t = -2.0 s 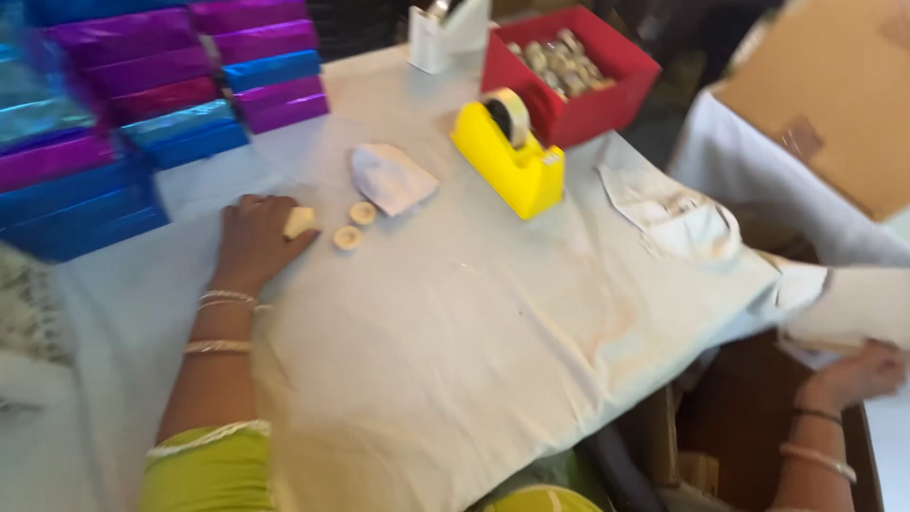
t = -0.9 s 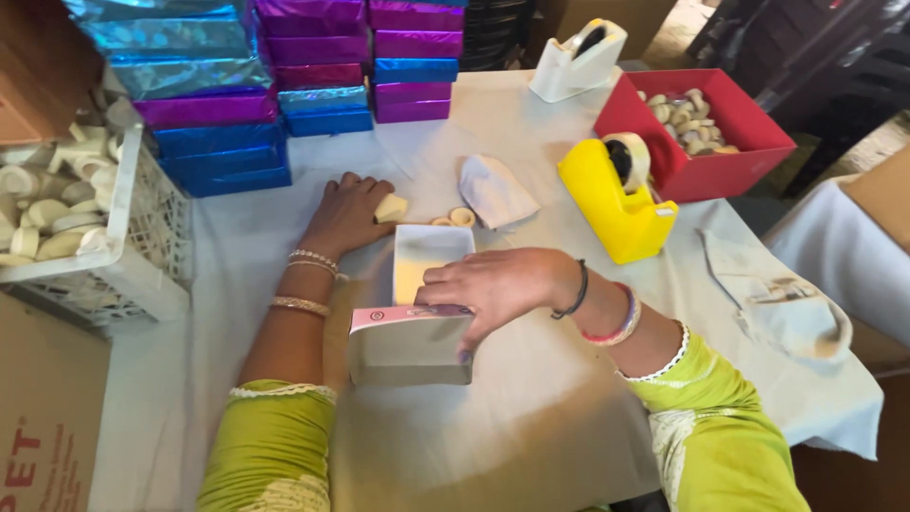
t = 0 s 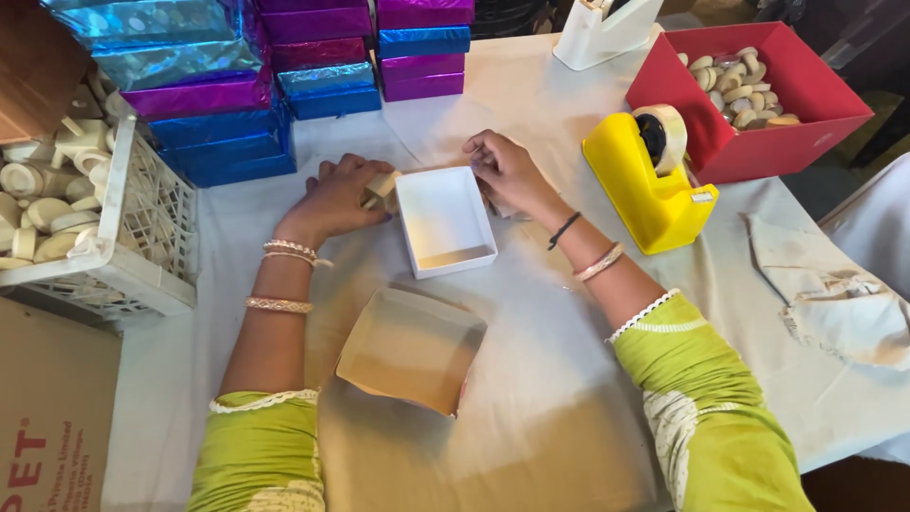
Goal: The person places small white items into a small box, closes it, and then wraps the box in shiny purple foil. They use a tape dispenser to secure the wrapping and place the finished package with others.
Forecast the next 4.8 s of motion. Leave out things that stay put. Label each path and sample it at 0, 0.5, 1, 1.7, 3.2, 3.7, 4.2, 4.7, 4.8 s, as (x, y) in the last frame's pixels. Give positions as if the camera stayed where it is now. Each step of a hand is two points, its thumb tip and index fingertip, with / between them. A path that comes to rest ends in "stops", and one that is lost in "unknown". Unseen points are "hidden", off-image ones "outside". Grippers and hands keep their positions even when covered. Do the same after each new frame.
small white box base: (445, 219) (436, 203) (414, 209) stops
wooden spinning top: (380, 186) (362, 182) (333, 149) (410, 182) (398, 182) stops
left hand: (386, 226)/(389, 176) (373, 206)/(356, 170) (350, 163)/(324, 149) (403, 207)/(412, 165) (392, 185)/(379, 193) (396, 198)/(383, 170) (392, 194)/(389, 166) (393, 189)/(380, 164) (394, 177)/(379, 163)
right hand: (473, 163)/(470, 150) (462, 176)/(462, 164) (455, 202)/(441, 169) (455, 204)/(445, 176) (429, 224)/(420, 204) (427, 226)/(411, 211) (409, 242)/(402, 222) (466, 167)/(461, 162) (479, 175)/(475, 171)

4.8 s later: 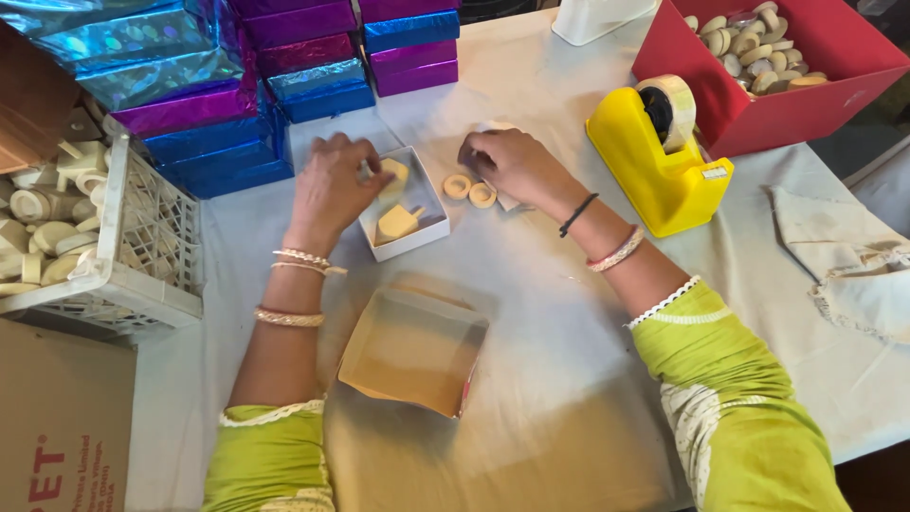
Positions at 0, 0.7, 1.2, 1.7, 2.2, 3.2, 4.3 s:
small white box base: (404, 203) (399, 202) (397, 201) (396, 200) (397, 200) (372, 214) (372, 210)
small wooden disc: (456, 186) (456, 186) (456, 186) (450, 182) (451, 184) (405, 196) (413, 195)
small wooden disc: (482, 195) (480, 183) (461, 165) (454, 175) (454, 179) (405, 190) (415, 191)
left hand: (384, 170)/(368, 157) (396, 258)/(415, 214) (387, 255)/(395, 208) (390, 255)/(398, 206) (391, 254)/(397, 204) (391, 253)/(382, 214) (391, 246)/(385, 208)
right hand: (472, 163)/(467, 159) (481, 200)/(464, 170) (450, 185)/(455, 160) (452, 197)/(445, 170) (451, 200)/(439, 170) (415, 211)/(405, 173) (420, 212)/(415, 177)

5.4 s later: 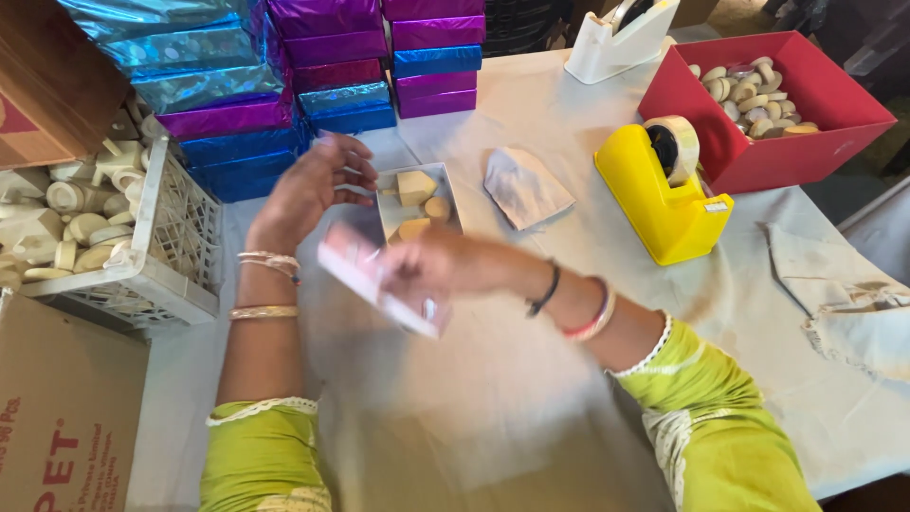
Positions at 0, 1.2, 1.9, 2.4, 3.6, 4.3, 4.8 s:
small white box base: (418, 203) (418, 203) (418, 203) (440, 229) (449, 227) hidden hidden
white and pink printed box lid: (381, 279) (417, 205) (417, 205) (420, 190) (421, 192) (426, 195) (418, 188)
small white cloth: (526, 188) (526, 188) (526, 188) (526, 188) (526, 188) (526, 188) (543, 175)
left hand: (346, 159)/(366, 163) (386, 184)/(379, 167) (396, 195)/(381, 169) (410, 229)/(402, 161) (410, 232)/(421, 193) (428, 209)/(410, 163) (419, 203)/(398, 164)
right hand: (389, 293)/(383, 293) (445, 193)/(449, 177) (455, 242)/(429, 205) (456, 226)/(437, 181) (452, 228)/(436, 188) (450, 205)/(444, 196) (549, 163)/(538, 151)

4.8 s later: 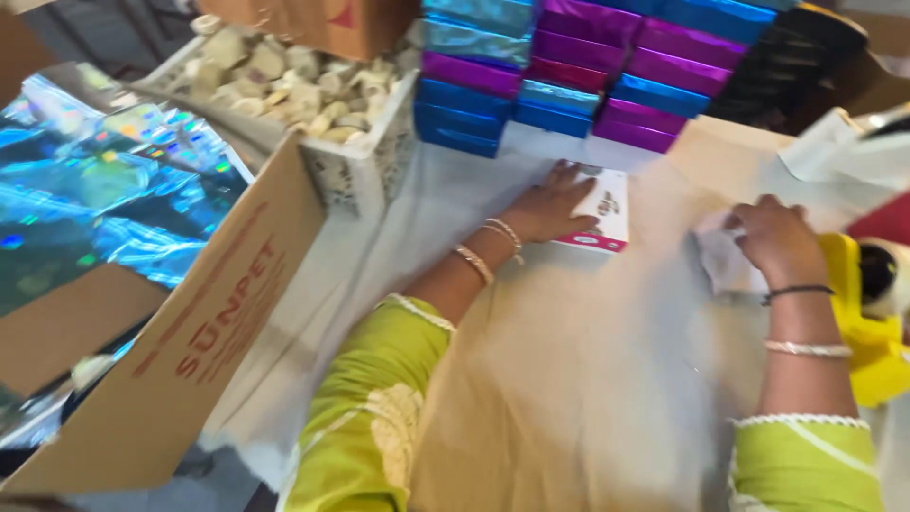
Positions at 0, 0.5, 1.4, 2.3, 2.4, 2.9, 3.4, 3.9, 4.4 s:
small white cloth: (727, 253) (759, 262) stops
light blue holographic foil sheet: (107, 192) (107, 192) (139, 189) (112, 195) (120, 190) (147, 197) (133, 186) (81, 190) (105, 193)
left hand: (592, 222)/(589, 179) (568, 200)/(562, 178) (109, 187)/(108, 149) (82, 157)/(59, 169) (92, 192)/(66, 202) (140, 128)/(99, 105) (105, 101)/(36, 62) (49, 122)/(37, 93) (77, 119)/(55, 69)
right hand: (737, 244)/(730, 228) (611, 206)/(609, 186) (615, 204)/(612, 188) (617, 203)/(614, 186) (618, 202)/(614, 185) (621, 207)/(616, 190) (624, 207)/(619, 191) (623, 204)/(618, 185) (542, 202)/(531, 187)

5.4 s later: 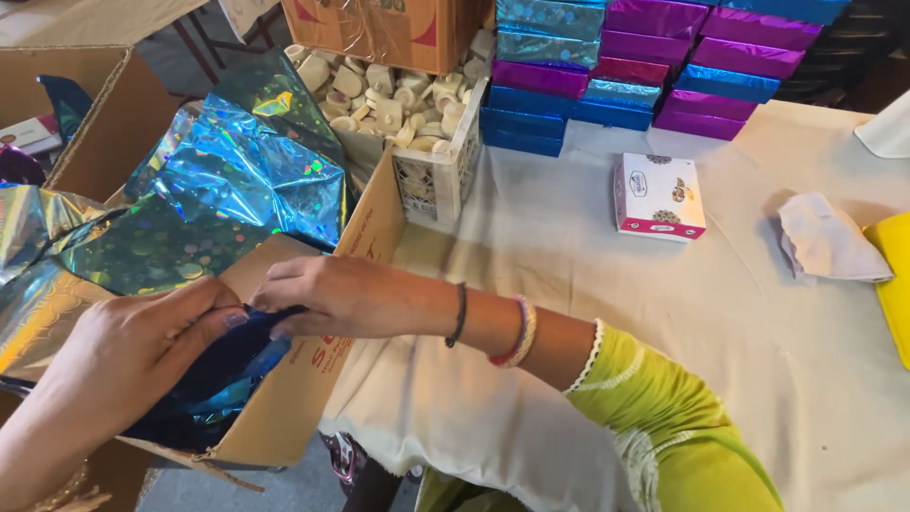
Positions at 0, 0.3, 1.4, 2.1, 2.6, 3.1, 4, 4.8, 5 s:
purple and silver foil sheet: hidden hidden hidden hidden hidden hidden (196, 317) (187, 310) (206, 285)
dark blue foil sheet: (220, 373) (237, 348) (224, 331) (173, 319) (166, 248) (99, 242) (68, 233) stops
left hand: (240, 323)/(229, 310) (261, 354)/(247, 315) (251, 333)/(240, 308) (200, 392)/(173, 284) (186, 278)/(154, 246) (180, 314)/(196, 283) (201, 332)/(159, 291) (207, 340)/(176, 292) (206, 346)/(175, 278)
right hand: (281, 347)/(256, 314) (274, 344)/(270, 322) (280, 306)/(280, 296) (265, 279)/(265, 268) (274, 262)/(255, 222) (250, 275)/(248, 212) (258, 283)/(239, 262) (251, 292)/(251, 284) (252, 260)/(261, 266)

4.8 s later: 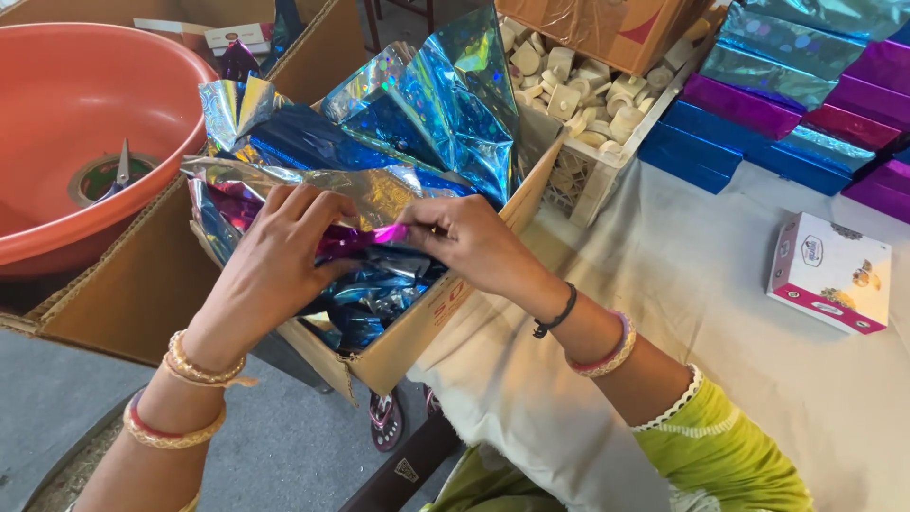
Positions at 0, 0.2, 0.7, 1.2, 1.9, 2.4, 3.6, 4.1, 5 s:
purple and silver foil sheet: (348, 236) (370, 220) (411, 197) (451, 202) (676, 202) (813, 269) (784, 307) (771, 293) (764, 293)
light blue holographic foil sheet: (434, 114) (434, 114) (434, 114) (434, 114) (434, 114) (434, 114) hidden (424, 104) (416, 100)
dark blue foil sheet: (320, 145) (320, 145) (320, 145) (320, 145) (320, 145) (320, 145) (320, 145) (320, 145) (399, 154)
left hand: (355, 269)/(349, 217) (350, 273)/(351, 204) (345, 266)/(353, 167) (324, 260)/(334, 226) (316, 252)/(327, 234) (384, 130)/(369, 102) unknown
right hand: (402, 239)/(402, 232) (414, 211)/(418, 219) (522, 164)/(512, 172) (614, 180)/(601, 169) outside outside outside outside (905, 213)/(903, 231)

